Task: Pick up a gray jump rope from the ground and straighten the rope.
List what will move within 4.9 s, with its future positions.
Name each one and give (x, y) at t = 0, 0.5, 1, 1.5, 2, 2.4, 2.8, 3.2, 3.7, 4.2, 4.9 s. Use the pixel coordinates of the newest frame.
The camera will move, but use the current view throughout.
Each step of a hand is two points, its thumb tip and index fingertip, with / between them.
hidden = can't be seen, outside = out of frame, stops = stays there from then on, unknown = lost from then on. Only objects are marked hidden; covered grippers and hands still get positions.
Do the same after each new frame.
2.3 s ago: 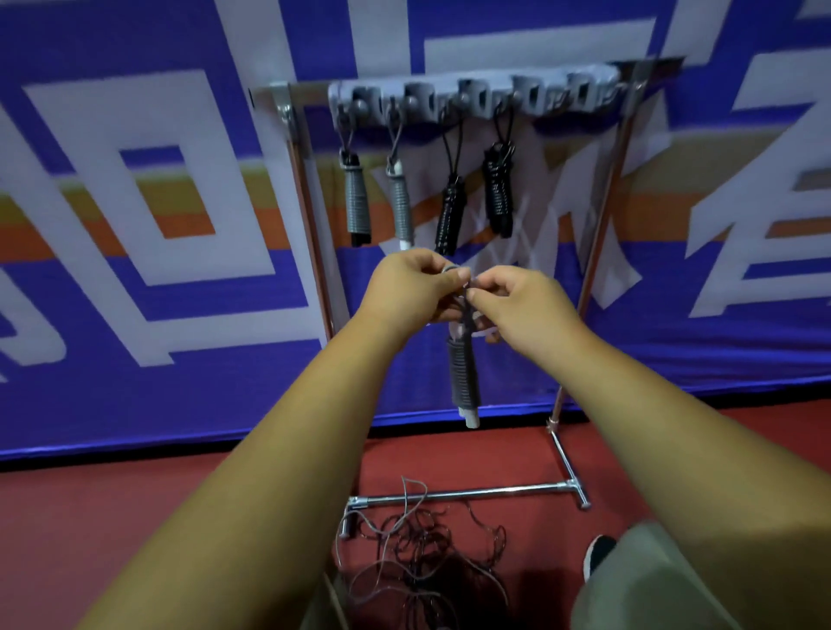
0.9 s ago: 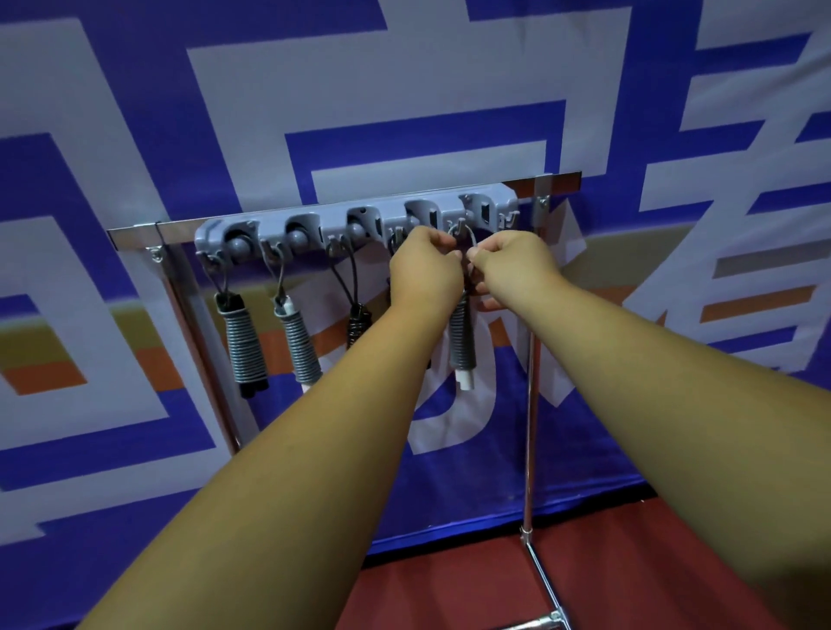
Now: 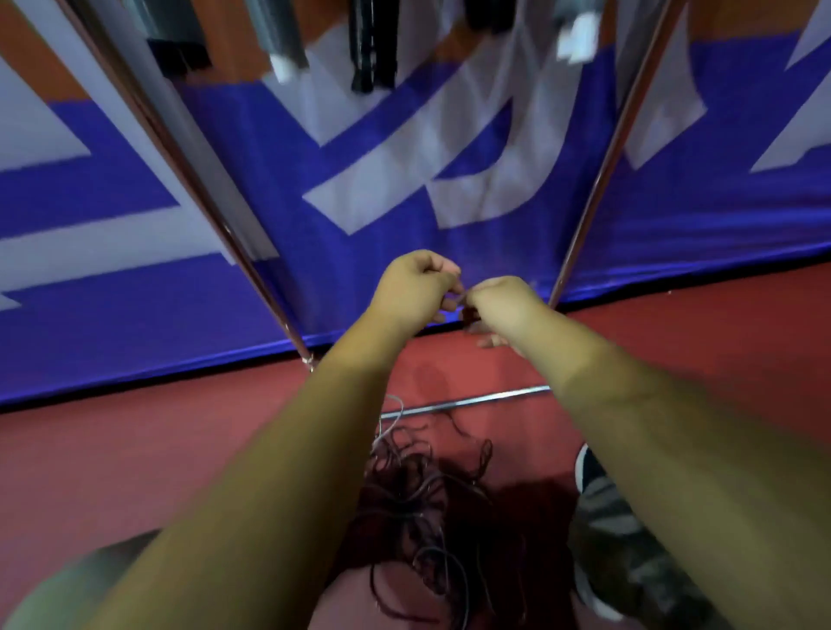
gray jump rope with black handles: (415, 507) (415, 507) (415, 507) (415, 507) (379, 504) (401, 496) (418, 503) (414, 507) (405, 470) (404, 423) (427, 373)
left hand: (445, 286)/(455, 280) (392, 430)/(397, 431) (373, 475)/(372, 466) (401, 536)/(400, 546) (412, 539)/(418, 525) (414, 483)/(410, 491) (416, 433)/(426, 461) (402, 397)/(408, 428) (327, 332)/(337, 316) (297, 295)/(343, 293) (400, 357)/(376, 327)
right hand: (464, 303)/(458, 303) (454, 449)/(448, 457) (431, 469)/(427, 474) (436, 531)/(440, 547) (446, 515)/(437, 510) (468, 485)/(461, 492) (441, 514)/(436, 515) (443, 475)/(438, 492) (365, 440)/(377, 432) (383, 363)/(380, 383) (421, 287)/(419, 302)

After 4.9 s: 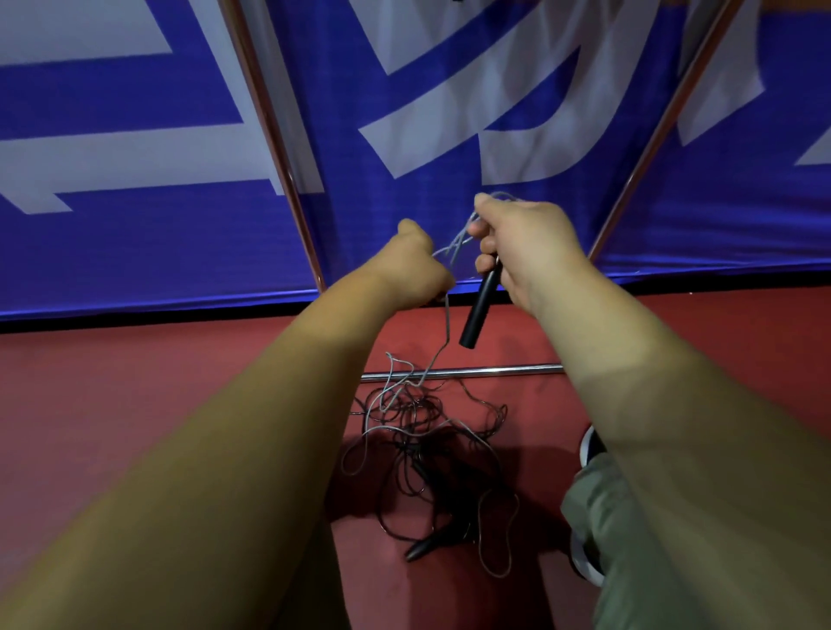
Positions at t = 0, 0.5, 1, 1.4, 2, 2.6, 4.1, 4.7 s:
gray jump rope with black handles: (467, 299) (464, 329) (453, 344) (460, 326) (464, 350) (448, 307) (440, 296) (460, 340)
left hand: (443, 278)/(423, 249) (415, 228)/(416, 231) (392, 211)/(408, 209) (409, 316)/(441, 316) (393, 218)/(405, 213) (416, 328)/(440, 326) (407, 332)/(436, 336) (376, 204)/(404, 213)
right hand: (477, 206)/(473, 221) (461, 271)/(442, 273) (416, 301)/(411, 310) (454, 243)/(447, 248) (441, 310)/(416, 320) (463, 219)/(448, 215) (467, 219)/(455, 215) (433, 294)/(416, 308)

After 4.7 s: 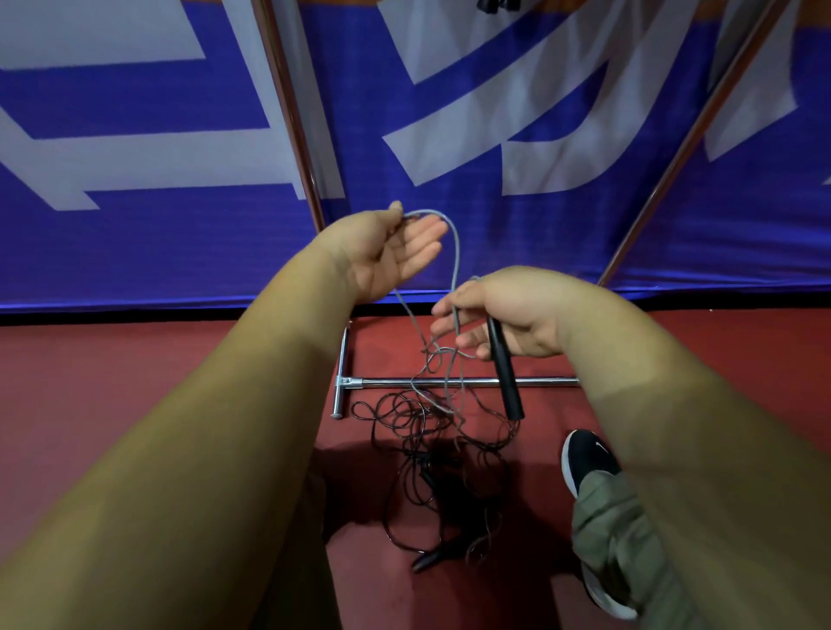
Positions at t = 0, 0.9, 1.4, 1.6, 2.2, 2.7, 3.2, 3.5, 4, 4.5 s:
gray jump rope with black handles: (480, 351) (494, 347) (474, 325) (475, 308) (471, 338) (462, 323) (475, 341) (473, 333) (472, 329) (451, 272)
left hand: (400, 211)/(427, 221) (423, 248)/(441, 248) (412, 314)/(446, 315) (443, 328)/(455, 332) (390, 219)/(413, 227) (429, 331)/(440, 339) (437, 271)/(439, 290) (427, 253)/(425, 274) (423, 275)/(448, 275) (414, 225)/(422, 242)
right hand: (453, 303)/(436, 317) (482, 322)/(445, 320) (480, 237)/(466, 241) (498, 225)/(481, 224) (448, 291)/(432, 311) (480, 221)/(458, 229) (460, 301)/(444, 309) (437, 280)/(430, 300) (413, 284)/(428, 306) (458, 283)/(467, 280)

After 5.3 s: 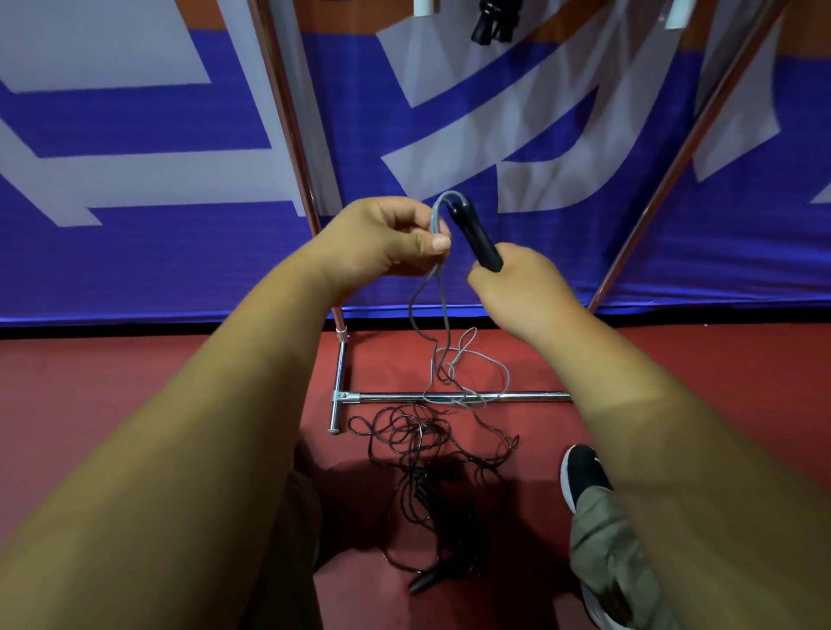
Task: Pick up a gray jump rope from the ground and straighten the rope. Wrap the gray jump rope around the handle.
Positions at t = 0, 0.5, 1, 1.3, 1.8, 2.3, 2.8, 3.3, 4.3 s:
gray jump rope with black handles: (465, 260) (483, 240) (499, 231) (497, 231) (496, 231) (499, 234) (461, 250) (452, 269) (446, 273)
left hand: (441, 252)/(442, 243) (447, 261)/(449, 274) (446, 248)/(450, 248) (449, 174)/(446, 187) (451, 183)/(453, 204) (464, 242)/(466, 241) (444, 231)/(428, 237) (420, 173)/(428, 208) (427, 205)/(432, 221)
right hand: (479, 266)/(485, 283) (487, 237)/(487, 255) (484, 226)/(475, 240) (471, 230)/(462, 238) (473, 244)/(451, 234) (475, 229)/(462, 234) (427, 240)/(428, 256) (404, 298)/(425, 302) (430, 301)/(443, 299)

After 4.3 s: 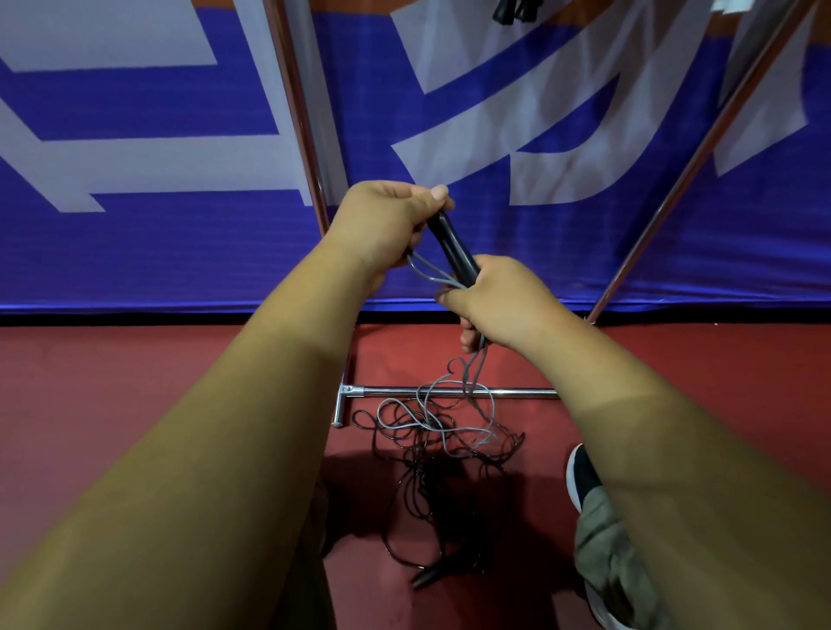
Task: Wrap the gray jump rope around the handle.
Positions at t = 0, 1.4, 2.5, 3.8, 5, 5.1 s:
gray jump rope with black handles: (460, 266) (467, 255) (528, 217) (466, 352) (480, 251) (476, 251)
left hand: (441, 194)/(447, 211) (460, 196)/(435, 166) (465, 344)/(485, 347) (456, 308)/(474, 300) (483, 216)/(491, 236) (475, 217)/(482, 235)
right hand: (442, 295)/(456, 293) (416, 270)/(431, 272) (490, 223)/(484, 202) (490, 406)/(489, 412) (471, 292)/(459, 268) (465, 292)/(451, 264)

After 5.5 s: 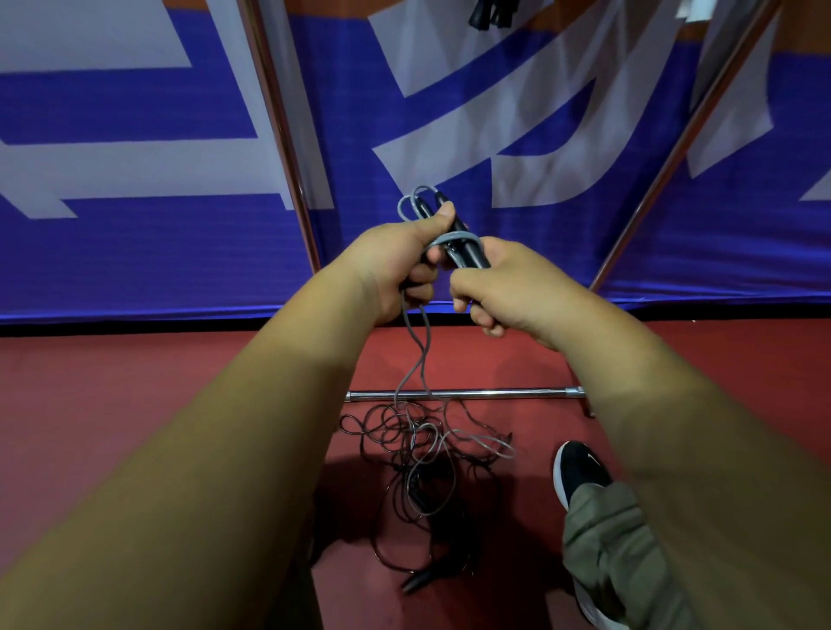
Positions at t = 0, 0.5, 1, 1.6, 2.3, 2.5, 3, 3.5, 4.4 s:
gray jump rope with black handles: (457, 247) (474, 264) (463, 257) (457, 260) (463, 275) (461, 266) (461, 267) (461, 264) (468, 251)
left hand: (456, 209)/(454, 240) (456, 266)/(458, 308) (439, 298)/(452, 325) (452, 318)/(439, 328) (409, 239)/(423, 239) (416, 224)/(425, 234) (422, 212)/(427, 214) (414, 240)/(433, 217) (405, 280)/(439, 263)
right hand: (459, 288)/(442, 269) (480, 289)/(482, 295) (448, 237)/(451, 271) (456, 279)/(473, 281) (445, 293)/(452, 301) (444, 281)/(457, 282) (459, 299)/(466, 285) (446, 276)/(446, 288) (456, 276)/(467, 269)

